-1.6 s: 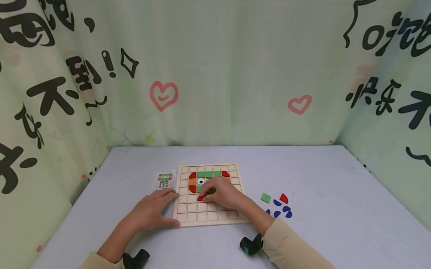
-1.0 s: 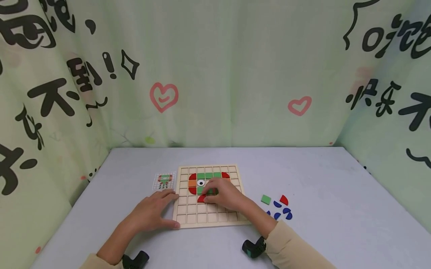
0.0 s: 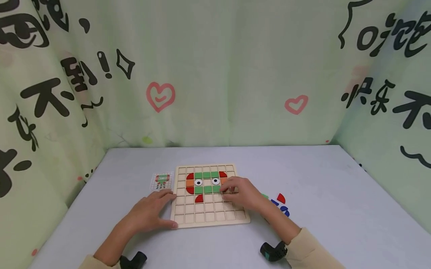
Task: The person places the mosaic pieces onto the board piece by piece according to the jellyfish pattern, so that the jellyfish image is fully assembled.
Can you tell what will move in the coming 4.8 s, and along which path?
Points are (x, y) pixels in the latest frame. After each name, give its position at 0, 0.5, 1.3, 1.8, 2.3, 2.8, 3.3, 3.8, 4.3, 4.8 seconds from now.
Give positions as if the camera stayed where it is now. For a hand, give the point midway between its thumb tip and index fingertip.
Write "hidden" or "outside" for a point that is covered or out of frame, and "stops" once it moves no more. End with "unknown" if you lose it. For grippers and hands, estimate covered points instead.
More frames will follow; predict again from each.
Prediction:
green square piece: (265, 197) (265, 197) (263, 198) (249, 198) (236, 199) (224, 199) (213, 199) (208, 198) stops
right hand: (227, 194) (260, 194) (268, 197) (256, 197) (243, 197) (230, 198) (220, 198) (215, 198) (226, 195) (253, 197)

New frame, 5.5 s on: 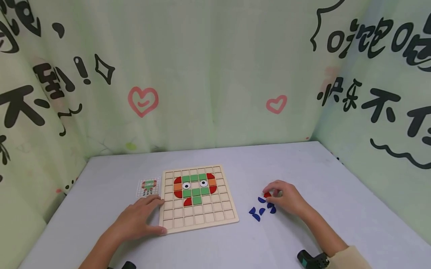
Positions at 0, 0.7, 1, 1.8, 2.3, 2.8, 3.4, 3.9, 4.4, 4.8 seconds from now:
red quarter-circle piece: (267, 195) (265, 195) (263, 196) (253, 194) (231, 197) (230, 197) (220, 198) (211, 198) (205, 199) (205, 199)
right hand: (269, 194) (267, 193) (266, 194) (256, 193) (236, 196) (234, 195) (226, 196) (216, 197) stops

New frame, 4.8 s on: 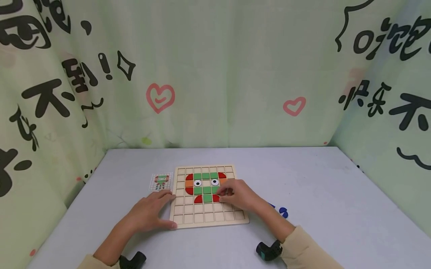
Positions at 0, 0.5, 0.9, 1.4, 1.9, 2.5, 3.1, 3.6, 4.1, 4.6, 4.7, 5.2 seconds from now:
blue semicircle piece: (282, 210) (282, 210) (282, 210) (283, 209) (278, 209) (269, 206) (250, 200) (231, 201) (220, 204) stops
right hand: (224, 196) (249, 195) (273, 197) (288, 211) (284, 210) (274, 206) (253, 201) (235, 202) (224, 205) (224, 206) (225, 206) (239, 201)

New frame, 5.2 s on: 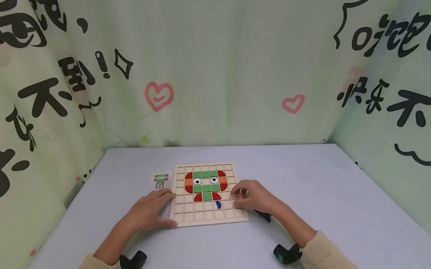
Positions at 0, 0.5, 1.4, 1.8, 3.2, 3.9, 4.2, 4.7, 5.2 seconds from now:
blue semicircle piece: (263, 202) (263, 202) (260, 198) (258, 198) (221, 211) (220, 214) stops
right hand: (238, 198) (263, 194) (261, 195) (260, 197) (225, 210) (231, 204) (243, 197) (252, 198) (255, 199)

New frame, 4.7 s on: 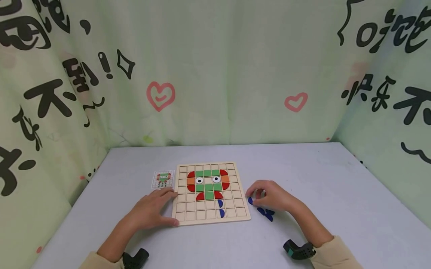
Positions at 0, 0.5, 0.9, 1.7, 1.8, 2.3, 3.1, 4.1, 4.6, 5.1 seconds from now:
blue semicircle piece: (251, 201) (253, 199) (255, 197) (250, 198) (248, 198) (236, 197) (219, 202) (212, 203) stops
right hand: (255, 198) (257, 198) (259, 197) (254, 198) (252, 197) (241, 197) (222, 202) (216, 203) (232, 200) (262, 203)

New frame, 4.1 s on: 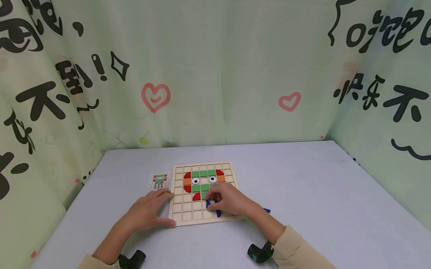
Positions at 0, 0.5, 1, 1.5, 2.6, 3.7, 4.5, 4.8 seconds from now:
blue semicircle piece: hidden hidden hidden (265, 210) (263, 205) (246, 199) (229, 202) (223, 202)
right hand: (212, 203) (228, 199) (258, 202) (268, 209) (266, 204) (250, 200) (232, 202) (228, 203)

